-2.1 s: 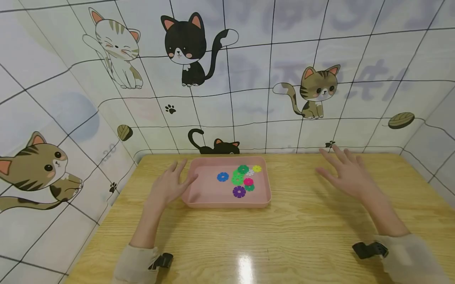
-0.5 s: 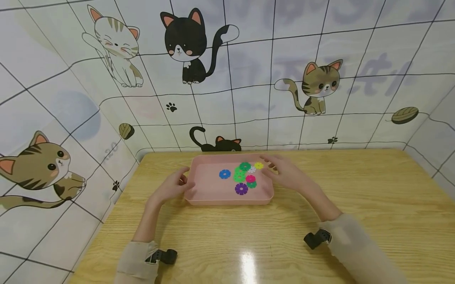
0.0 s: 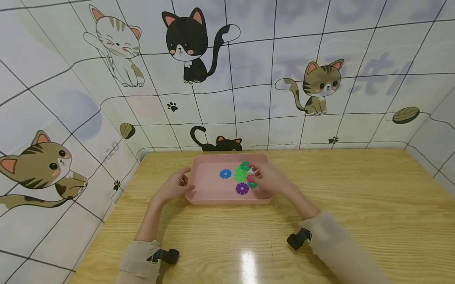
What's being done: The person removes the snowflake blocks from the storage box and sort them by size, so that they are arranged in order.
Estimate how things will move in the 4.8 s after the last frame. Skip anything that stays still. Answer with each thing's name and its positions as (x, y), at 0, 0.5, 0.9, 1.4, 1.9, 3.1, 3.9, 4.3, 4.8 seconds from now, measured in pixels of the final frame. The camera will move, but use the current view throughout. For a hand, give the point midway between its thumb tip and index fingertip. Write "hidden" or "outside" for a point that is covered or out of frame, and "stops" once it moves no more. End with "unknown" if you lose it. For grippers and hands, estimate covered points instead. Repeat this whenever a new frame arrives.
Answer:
small magenta snowflake block: (251, 178) (250, 179) (248, 182) (246, 183) (249, 173) (288, 168) stops
right hand: (251, 172) (249, 176) (249, 182) (249, 182) (253, 174) (294, 167) (294, 168) (294, 166) (289, 160)

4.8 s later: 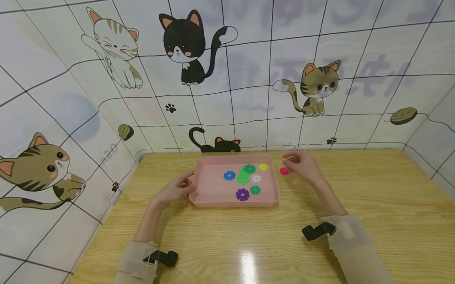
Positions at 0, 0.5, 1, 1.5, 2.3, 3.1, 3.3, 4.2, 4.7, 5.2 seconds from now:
small green snowflake block: (255, 190) (255, 190) (255, 190) (252, 190) (252, 180) (274, 162) (279, 160) (295, 169) (291, 170) (291, 170)
right hand: (287, 161) (268, 167) (255, 183) (253, 190) (254, 180) (278, 161) (285, 160) (300, 169) stops

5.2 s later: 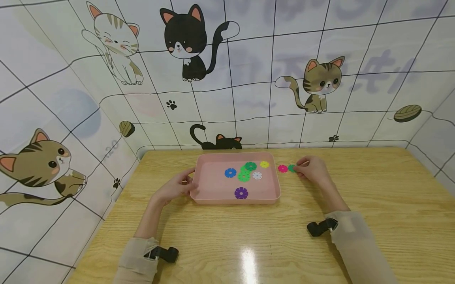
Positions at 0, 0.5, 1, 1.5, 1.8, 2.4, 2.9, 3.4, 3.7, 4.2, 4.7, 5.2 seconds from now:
small white snowflake block: (257, 176) (257, 176) (257, 176) (257, 176) (257, 176) (257, 176) (255, 176) (250, 181) (250, 178) (260, 168) (280, 161) (295, 161)
right hand: (298, 167) (300, 162) (292, 157) (279, 158) (269, 163) (257, 172) (257, 176) (254, 182) (254, 178) (265, 169) (286, 163) (301, 162)

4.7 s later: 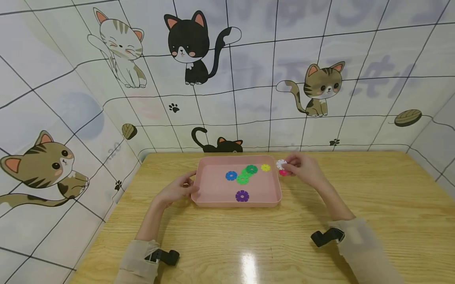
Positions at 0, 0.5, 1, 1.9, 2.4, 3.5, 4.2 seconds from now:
small white snowflake block: (282, 164) (296, 164) (304, 170) (303, 171) (303, 172) hidden (304, 172)
right hand: (287, 166) (302, 165) (309, 170) (309, 171) (309, 171) (289, 160) (259, 164)

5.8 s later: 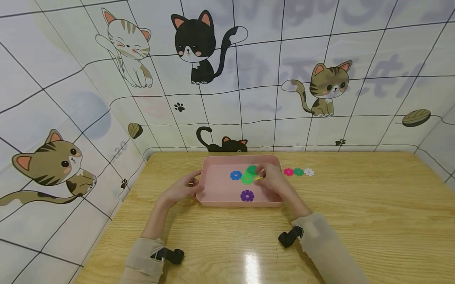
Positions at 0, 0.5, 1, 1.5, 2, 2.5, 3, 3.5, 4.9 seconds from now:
small yellow snowflake block: (258, 178) (255, 178) (267, 171) (288, 164) (305, 163) (320, 169) (320, 171) stops
right hand: (258, 178) (257, 177) (271, 171) (293, 165) (311, 164) (326, 169) (326, 171) (326, 172) (314, 161)

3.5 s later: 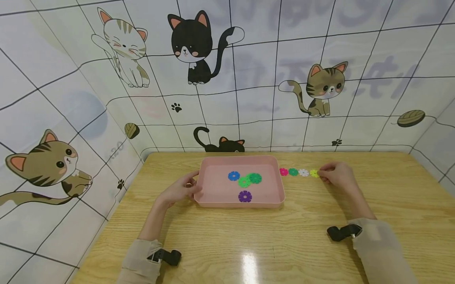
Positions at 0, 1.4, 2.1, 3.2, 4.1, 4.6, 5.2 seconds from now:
large purple snowflake block: (245, 196) (245, 196) (245, 196) (245, 196) (248, 188) (267, 175) (292, 167)
right hand: (323, 172) (311, 161) (281, 165) (246, 196) (252, 187) (269, 175) (294, 165)

